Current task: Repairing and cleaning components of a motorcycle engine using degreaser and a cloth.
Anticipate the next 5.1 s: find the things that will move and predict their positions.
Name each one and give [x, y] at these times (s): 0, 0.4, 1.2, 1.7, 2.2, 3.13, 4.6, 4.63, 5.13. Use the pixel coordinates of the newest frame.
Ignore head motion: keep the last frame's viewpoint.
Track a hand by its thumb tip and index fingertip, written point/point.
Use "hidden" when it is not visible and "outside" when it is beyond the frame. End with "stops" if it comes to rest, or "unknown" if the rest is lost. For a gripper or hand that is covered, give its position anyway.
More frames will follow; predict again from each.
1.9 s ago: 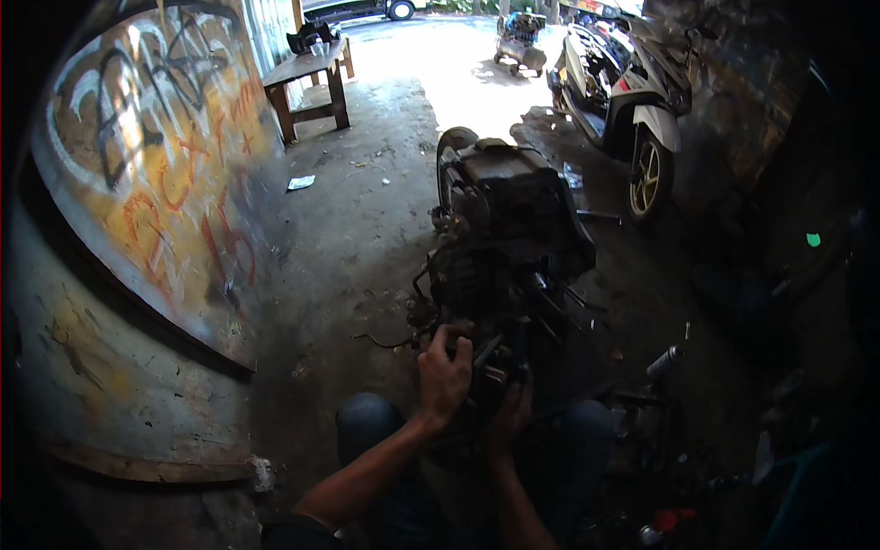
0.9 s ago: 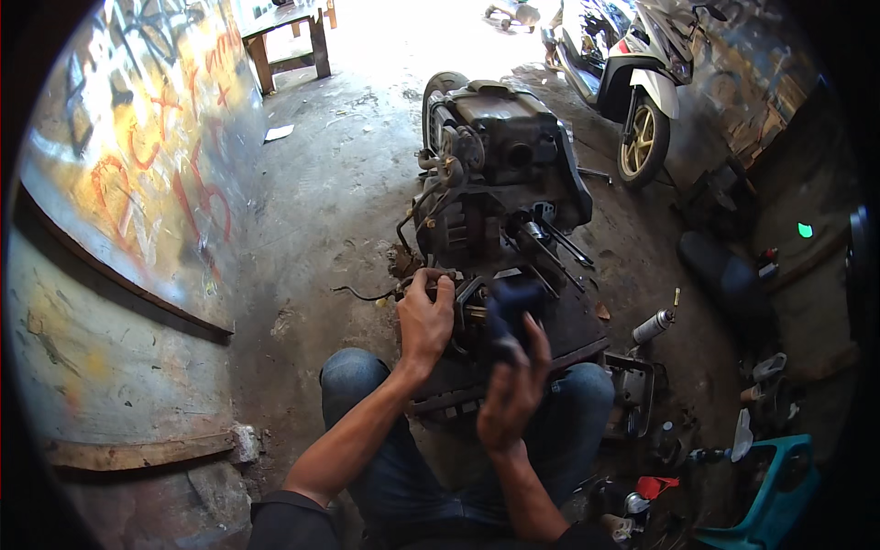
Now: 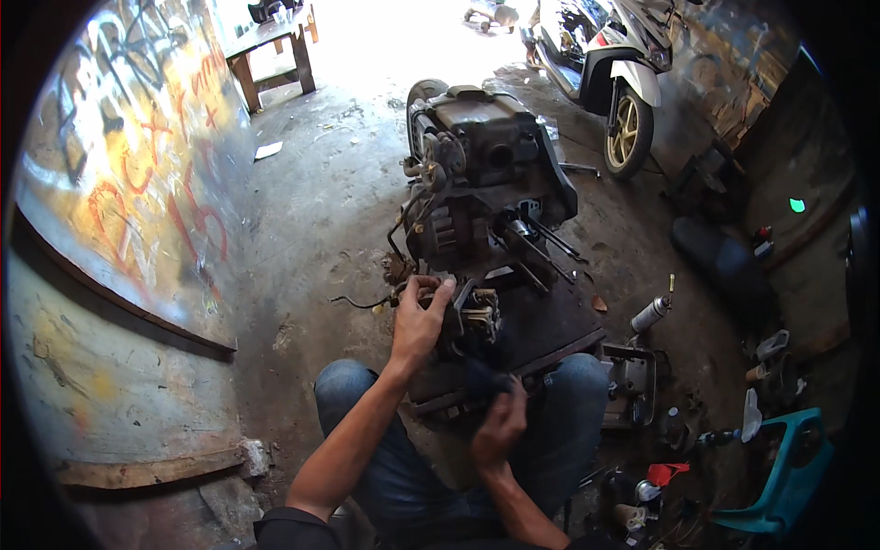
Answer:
metal engine cylinder head: [465, 316] [469, 315] [403, 316] [404, 315] [408, 324] [432, 349] [446, 339] [446, 343] [435, 323]
dark blue cloth: [487, 371] [513, 318] [432, 288] [568, 252] [529, 312] [456, 307] [476, 402] [473, 403] [601, 316]
left hand: [445, 285]/[437, 283] [458, 300]/[447, 279] [357, 302]/[396, 281] [371, 292]/[421, 268] [369, 317]/[412, 289] [364, 316]/[405, 281] [365, 307]/[458, 305] [374, 312]/[471, 313] [348, 324]/[419, 291]
right hand: [499, 387]/[501, 371] [515, 333]/[508, 319] [422, 330]/[434, 274] [573, 288]/[579, 254] [579, 334]/[575, 306] [472, 348]/[480, 301] [464, 407]/[448, 348] [467, 408]/[442, 359] [625, 315]/[607, 298]

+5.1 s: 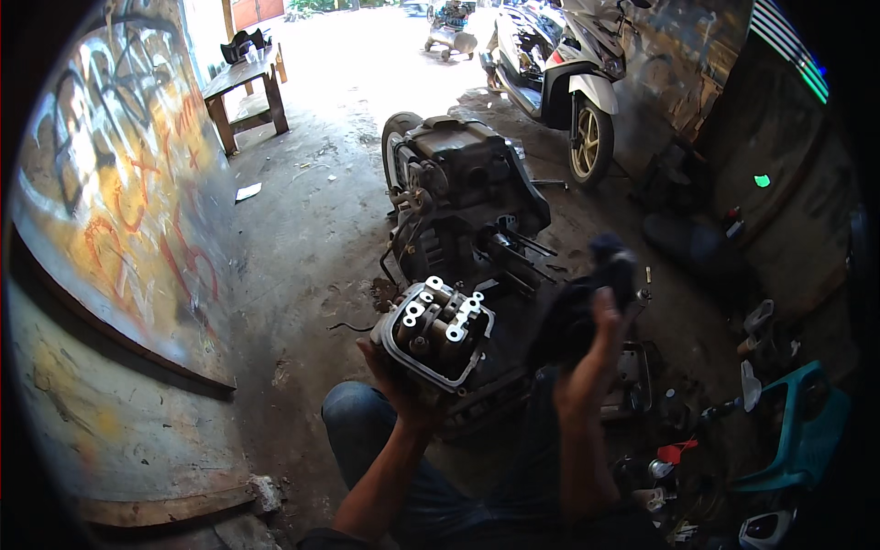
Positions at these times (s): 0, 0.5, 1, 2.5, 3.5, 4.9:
metal engine cylinder head: [436, 333] [423, 340] [434, 350] [476, 352] [474, 364] [479, 359]
dark blue cloth: [584, 305] [487, 368] [479, 333] [521, 383] [510, 382] [521, 383]
left hand: [355, 343]/[418, 306] [339, 363]/[375, 317] [360, 347]/[401, 303] [402, 358]/[435, 335] [420, 374]/[426, 371] [472, 381]/[454, 383]
right hand: [606, 299]/[587, 290] [496, 388]/[486, 368] [478, 346]/[482, 306] [471, 417]/[526, 320] [477, 408]/[509, 336] [507, 370]/[512, 354]

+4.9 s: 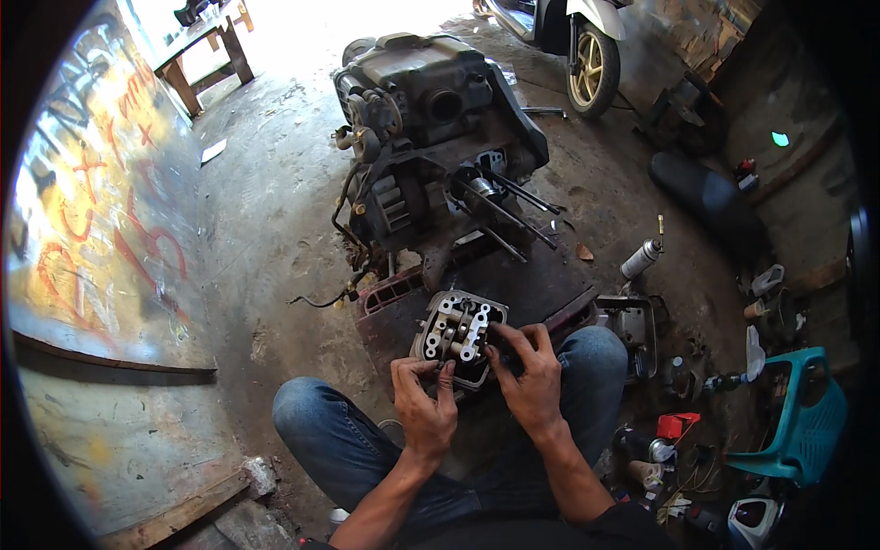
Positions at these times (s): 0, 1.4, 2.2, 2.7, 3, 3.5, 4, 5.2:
dark blue cloth: [510, 366] [510, 373] [500, 387] [524, 397] [503, 395] [507, 397] [567, 408] hidden
left hand: [451, 365]/[430, 366] [451, 365]/[431, 367] [448, 362]/[428, 366] [444, 364]/[417, 353] [454, 362]/[425, 329] [454, 362]/[427, 332] [448, 363]/[424, 334] [442, 364]/[424, 375]
right hand: [493, 350]/[499, 329] [481, 362]/[489, 349] [471, 374]/[480, 357] [508, 402]/[504, 375] [490, 394]/[492, 363] [491, 399]/[492, 360] [568, 397]/[565, 369] [579, 453]/[583, 451]

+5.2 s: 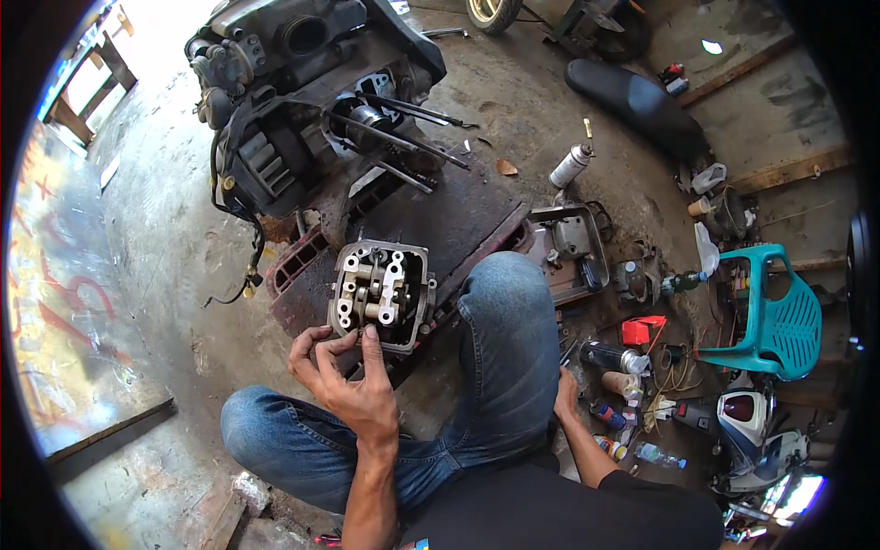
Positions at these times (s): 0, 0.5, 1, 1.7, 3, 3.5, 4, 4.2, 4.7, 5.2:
metal engine cylinder head: [380, 293] [373, 294] [375, 294] [383, 288] [384, 289] [381, 293] [377, 293] [377, 293] [384, 278] [327, 236]
left hand: [368, 331]/[353, 348] [368, 332]/[350, 344] [377, 329]/[356, 338] [382, 327]/[361, 333] [379, 326]/[361, 333] [377, 332]/[357, 337] [356, 333]/[348, 345] [300, 314]/[305, 307] [323, 249]/[343, 268] [274, 244]/[281, 230]
right hand: [548, 375]/[552, 371] [555, 354]/[561, 352] [562, 341]/[563, 345] [435, 318]/[437, 312] [514, 308]/[508, 305] [564, 352]/[566, 347] [572, 326]/[565, 331] [569, 275]/[570, 226] [394, 282]/[421, 253] [347, 252]/[365, 188]

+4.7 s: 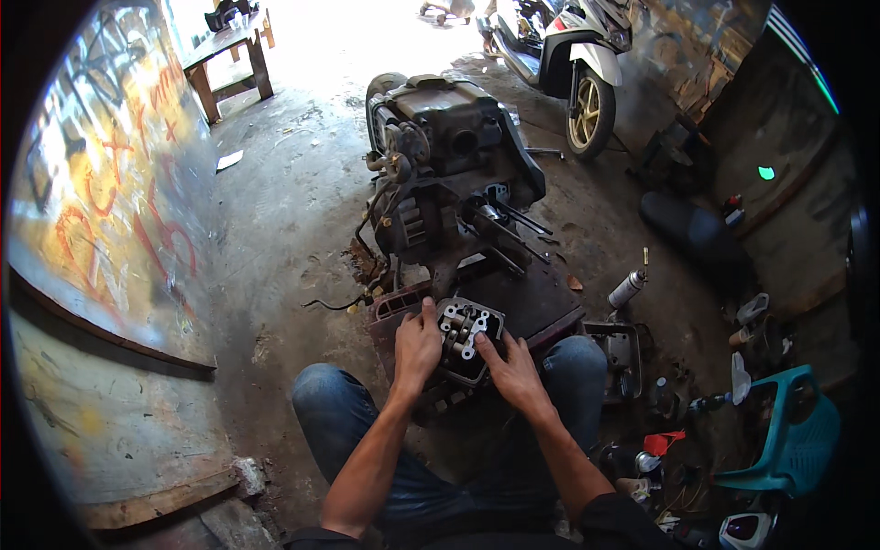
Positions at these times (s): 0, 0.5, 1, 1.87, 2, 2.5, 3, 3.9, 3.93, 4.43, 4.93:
metal engine cylinder head: [466, 337] [438, 290] [430, 299] stops
dark blue cloth: hidden hidden hidden hidden hidden hidden [609, 450] [435, 267] [445, 269] [448, 348] [434, 361]
left hand: [430, 299]/[434, 322] [398, 280]/[400, 275] [391, 288]/[393, 284] [365, 291]/[376, 283] [329, 299]/[336, 280] [453, 428]/[474, 434] [437, 405]/[452, 401] [410, 338]/[415, 326] [410, 338]/[415, 326] [401, 341]/[405, 326] [391, 353]/[409, 338]
right hand: [477, 338]/[498, 329] [451, 305]/[474, 266] [449, 302]/[465, 271] [534, 363]/[534, 347] [557, 394]/[564, 368] [538, 488]/[550, 474] [632, 432]/[624, 431] [441, 278]/[443, 262] [462, 269]/[464, 253] [467, 375]/[469, 342] [425, 380]/[430, 341]

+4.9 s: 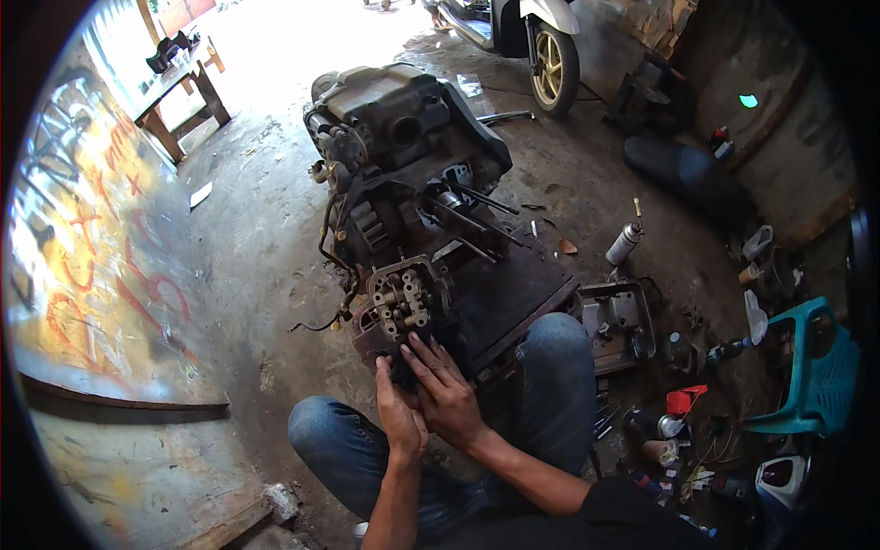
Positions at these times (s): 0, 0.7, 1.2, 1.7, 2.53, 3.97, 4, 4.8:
metal engine cylinder head: [406, 300] [400, 296] [425, 299] [602, 336] [613, 350] [621, 344] [624, 345] hidden
dark blue cloth: [419, 366] [374, 379] [370, 390] [396, 407] [363, 413] [430, 334] [437, 328] [494, 284]
left hand: [374, 367]/[392, 346] [322, 381]/[339, 361] [319, 389]/[338, 364] [342, 391]/[369, 375] [307, 414]/[323, 399] [373, 323]/[401, 306] [376, 313]/[405, 297] [456, 258]/[485, 254]
right hand: [414, 387]/[409, 348] [432, 309]/[447, 268] [451, 304]/[467, 284] [625, 353]/[633, 323] [621, 363]/[630, 355] [617, 361]/[631, 353] [619, 362]/[634, 352] [509, 291]/[521, 256]

